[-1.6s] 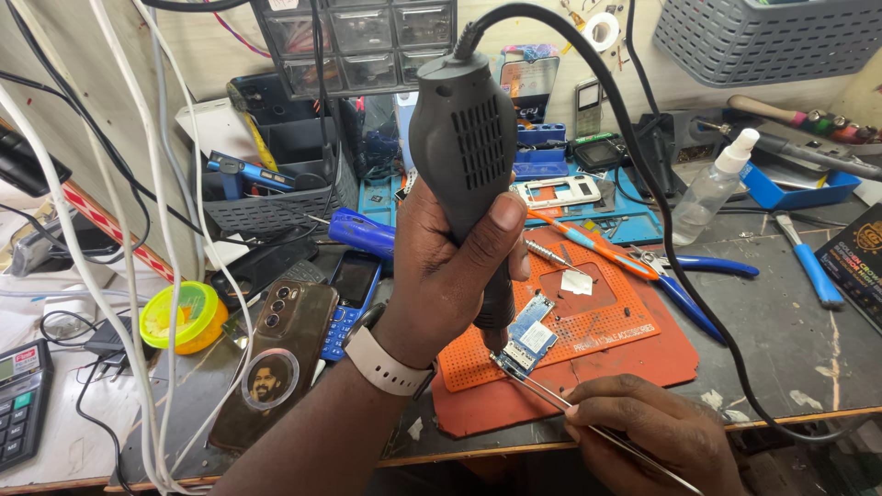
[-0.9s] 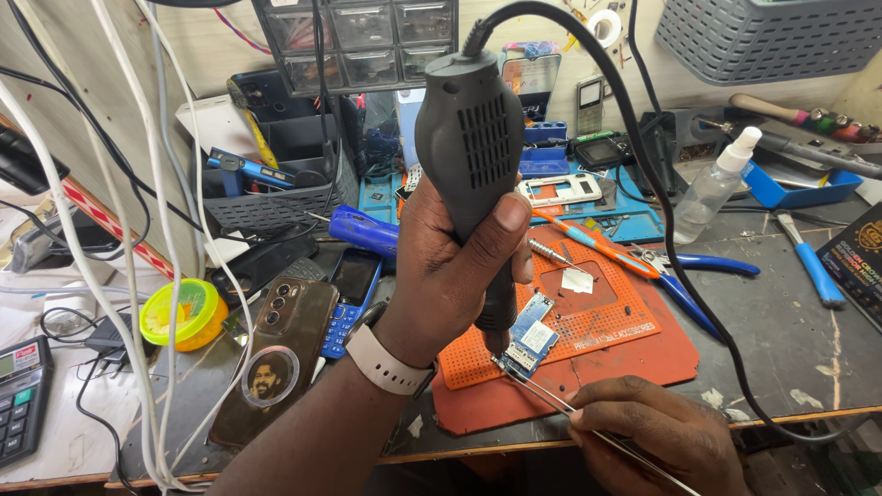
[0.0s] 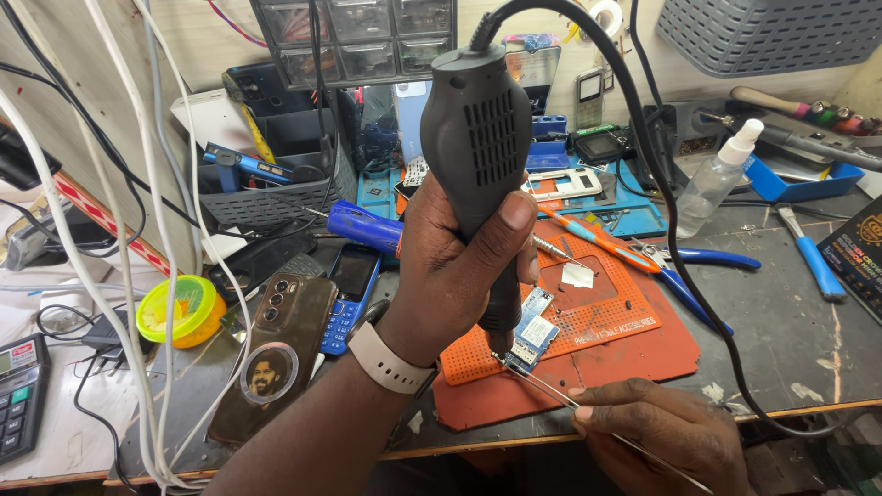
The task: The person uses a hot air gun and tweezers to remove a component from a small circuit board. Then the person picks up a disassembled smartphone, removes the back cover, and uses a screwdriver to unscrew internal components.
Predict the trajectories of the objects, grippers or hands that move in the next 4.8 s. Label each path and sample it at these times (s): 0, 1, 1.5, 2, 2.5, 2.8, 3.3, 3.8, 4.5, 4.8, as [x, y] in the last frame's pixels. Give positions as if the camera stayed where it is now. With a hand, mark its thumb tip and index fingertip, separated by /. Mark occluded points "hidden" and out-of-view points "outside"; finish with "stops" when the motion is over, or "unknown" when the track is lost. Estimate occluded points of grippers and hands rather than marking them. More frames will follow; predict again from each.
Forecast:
black hot air gun: [480, 172] [481, 173] [489, 177] [484, 176] [481, 174] [479, 173] [474, 172] [454, 166] stops
metal tweezers: [606, 428] [608, 426] [609, 425] [610, 424] [607, 422] [607, 423] [613, 423] [672, 353] [640, 381] [638, 389]
left hand: [523, 209]/[519, 191] [524, 210]/[521, 192] [531, 210]/[526, 200] [526, 214]/[524, 198] [522, 213]/[521, 195] [521, 211]/[517, 200] [516, 208]/[512, 200] [500, 189]/[497, 184] [506, 184]/[493, 173] [503, 183]/[490, 172]
right hand: [581, 428]/[585, 416] [582, 428]/[586, 415] [585, 429]/[586, 414] [582, 429]/[587, 415] [582, 428]/[587, 411] [584, 430]/[586, 413] [585, 427]/[597, 408] [656, 352]/[644, 326] [613, 391]/[608, 370] [601, 393]/[601, 377]

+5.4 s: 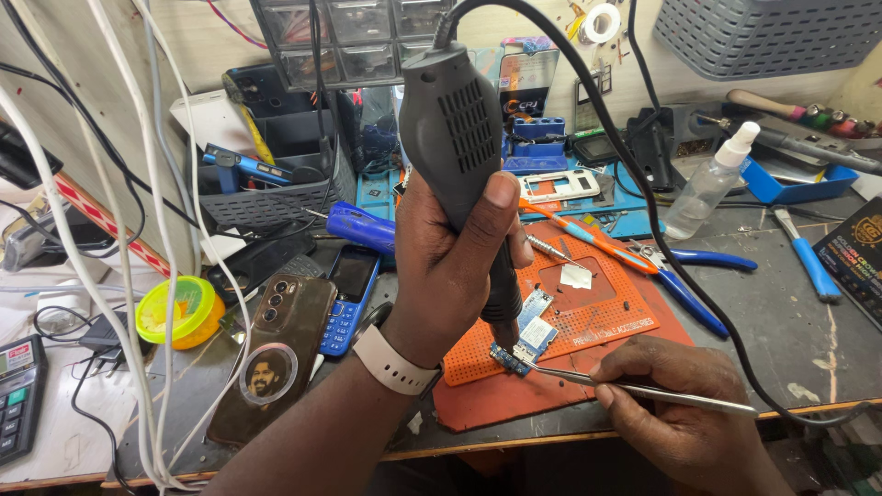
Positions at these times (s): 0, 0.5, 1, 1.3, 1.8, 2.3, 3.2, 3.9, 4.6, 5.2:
metal tweezers: [641, 391] [645, 393] [638, 355] [630, 352] stops
right hand: [601, 392]/[601, 379] [613, 393]/[618, 386] [606, 350]/[606, 329] [603, 343]/[601, 328] [607, 343]/[605, 326] [605, 347]/[603, 327] [602, 340]/[604, 327] stops

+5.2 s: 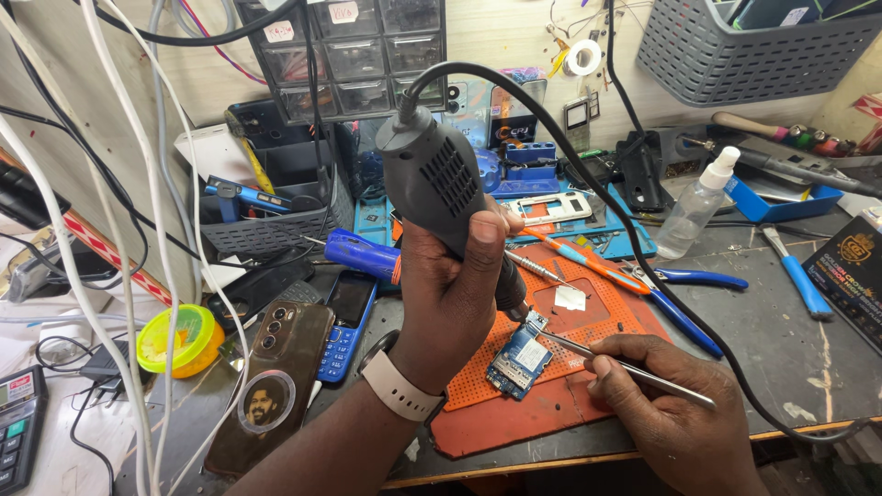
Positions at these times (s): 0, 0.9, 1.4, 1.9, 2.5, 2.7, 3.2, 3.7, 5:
metal tweezers: [626, 368] [625, 370] [624, 371] [623, 373] [620, 374] [619, 375] [627, 375] [631, 388] [623, 370]
left hand: [488, 226]/[493, 213] [487, 229]/[488, 213] [488, 227]/[492, 221] [491, 227]/[494, 224] [489, 229]/[497, 231] [485, 228]/[498, 234] [489, 230]/[492, 224] [477, 229]/[475, 218] [481, 231]/[477, 222]
right hand: [599, 363]/[600, 349] [601, 368]/[599, 354] [599, 369]/[596, 354] [598, 369]/[596, 355] [595, 372]/[594, 357] [595, 371]/[594, 355] [603, 370]/[599, 358] [609, 385]/[607, 372] [597, 366]/[599, 353]

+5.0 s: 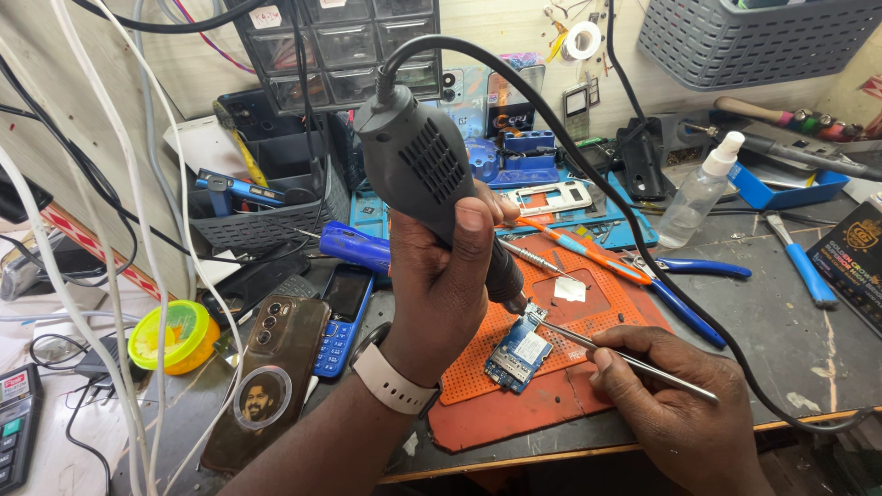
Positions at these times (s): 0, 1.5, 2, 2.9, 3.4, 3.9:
left hand: [478, 214]/[474, 206] [480, 215]/[483, 209] [478, 211]/[473, 195] [479, 212]/[479, 208] [480, 215]/[472, 205] [479, 210]/[473, 172]

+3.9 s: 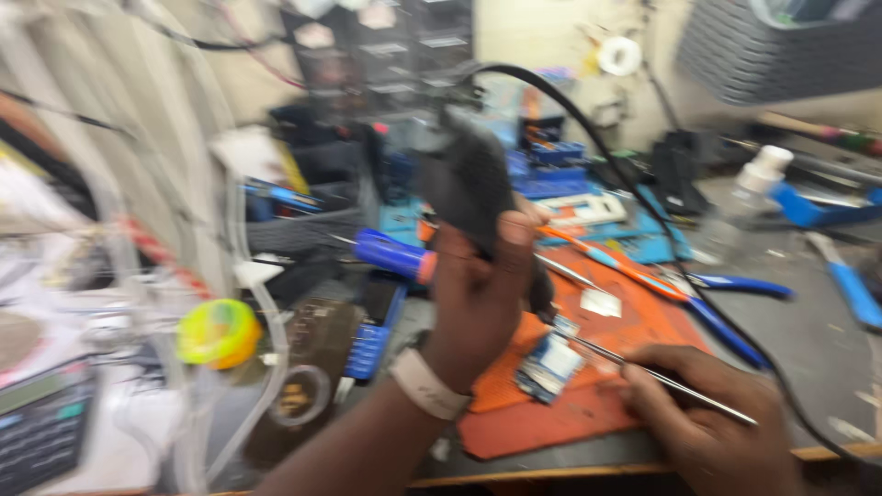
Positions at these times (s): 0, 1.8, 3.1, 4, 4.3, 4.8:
black hot air gun: [477, 201] hidden [476, 220] stops
metal tweezers: [661, 380] hidden [662, 396] [677, 404] [660, 402] [672, 399]
right hand: [644, 383]/[639, 368] [487, 253]/[488, 244] [642, 396]/[638, 381] [650, 400]/[639, 379] [643, 411]/[632, 387] [648, 408]/[639, 382]

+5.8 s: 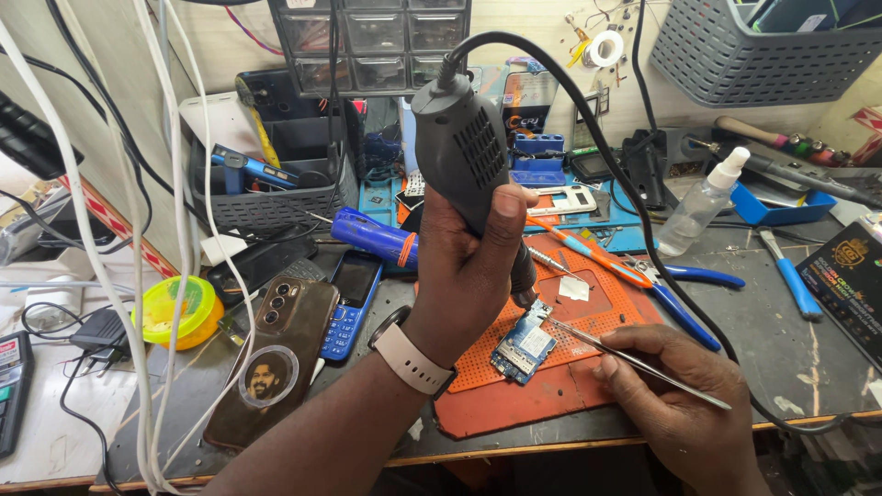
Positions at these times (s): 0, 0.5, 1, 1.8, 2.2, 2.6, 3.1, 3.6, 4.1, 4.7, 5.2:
metal tweezers: [639, 364] [635, 356] [641, 361] [629, 361] [628, 362] [628, 362] [631, 374] [640, 369] [654, 358] [659, 387] [651, 366]
left hand: [509, 201]/[500, 180] [514, 203]/[504, 181] [509, 201]/[502, 181] [509, 204]/[501, 184] [512, 201]/[507, 187] [515, 201]/[510, 187] [511, 201]/[499, 182] [510, 203]/[498, 181] [510, 199]/[497, 165] [515, 202]/[494, 143] [510, 213]/[504, 196]
right hand: [610, 365]/[609, 341] [613, 355]/[611, 337] [620, 355]/[614, 341] [613, 369]/[612, 348] [612, 368]/[610, 348] [612, 369]/[611, 348] [615, 379]/[615, 365] [633, 376]/[619, 356] [640, 370]/[626, 355] [633, 389]/[629, 381] [633, 373]/[629, 361]

